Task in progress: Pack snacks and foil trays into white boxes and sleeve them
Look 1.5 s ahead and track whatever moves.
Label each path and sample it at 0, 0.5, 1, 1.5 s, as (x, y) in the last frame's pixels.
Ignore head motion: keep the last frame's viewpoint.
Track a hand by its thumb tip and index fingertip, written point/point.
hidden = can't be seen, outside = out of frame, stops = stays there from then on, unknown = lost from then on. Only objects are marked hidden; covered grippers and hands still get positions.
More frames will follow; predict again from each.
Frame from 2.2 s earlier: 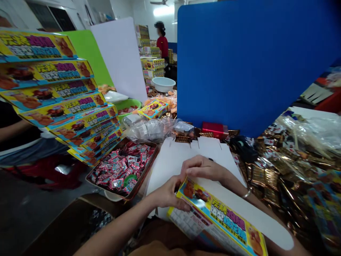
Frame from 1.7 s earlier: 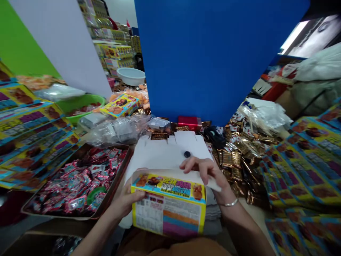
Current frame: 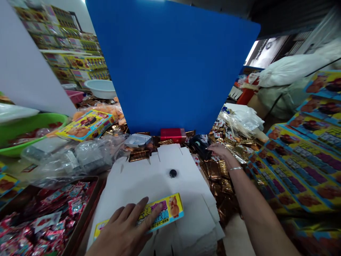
yellow printed snack box: (147, 217) (149, 210) (148, 218) (151, 218)
left hand: (142, 228)/(161, 208) (149, 222)/(162, 202) (150, 233)/(153, 225) (168, 228)/(156, 213)
right hand: (207, 146)/(210, 149) (215, 154)/(216, 156) (159, 231)/(162, 220) (163, 235)/(171, 209)

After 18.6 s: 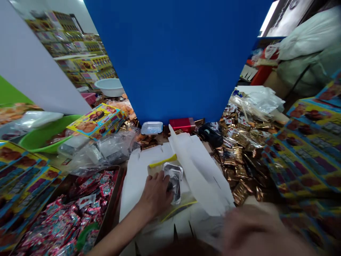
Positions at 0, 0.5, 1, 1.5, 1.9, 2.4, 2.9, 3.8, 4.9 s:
foil tray: (173, 182) (171, 202) (169, 199) (175, 190) (176, 193) (177, 198) stops
small dark and white sachet: hidden hidden hidden (227, 150) (237, 158) (213, 159) (168, 191) hidden hidden
gold snack packet: hidden hidden hidden hidden hidden hidden (236, 162) (173, 195) (155, 199)
left hand: (171, 191)/(171, 181) (157, 179)/(154, 170) (162, 192)/(150, 179) (181, 210)/(177, 195) (175, 210)/(173, 191) (185, 209)/(183, 183) (175, 207)/(172, 189) (169, 193)/(171, 181) (225, 188)/(215, 168)
right hand: outside/(194, 254) (176, 194)/(168, 192) (174, 201)/(165, 197) (227, 154)/(232, 150) (229, 167)/(228, 168) (214, 173)/(211, 172) (242, 160)/(234, 154) (221, 163)/(220, 161) (224, 165)/(221, 165)

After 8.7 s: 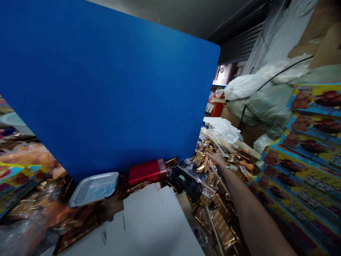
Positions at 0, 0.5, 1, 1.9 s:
small orange snack in clear wrap: (209, 156) (200, 151) outside outside
right hand: (207, 156)/(210, 156) (201, 157)/(206, 159) (199, 215)/(190, 203) outside

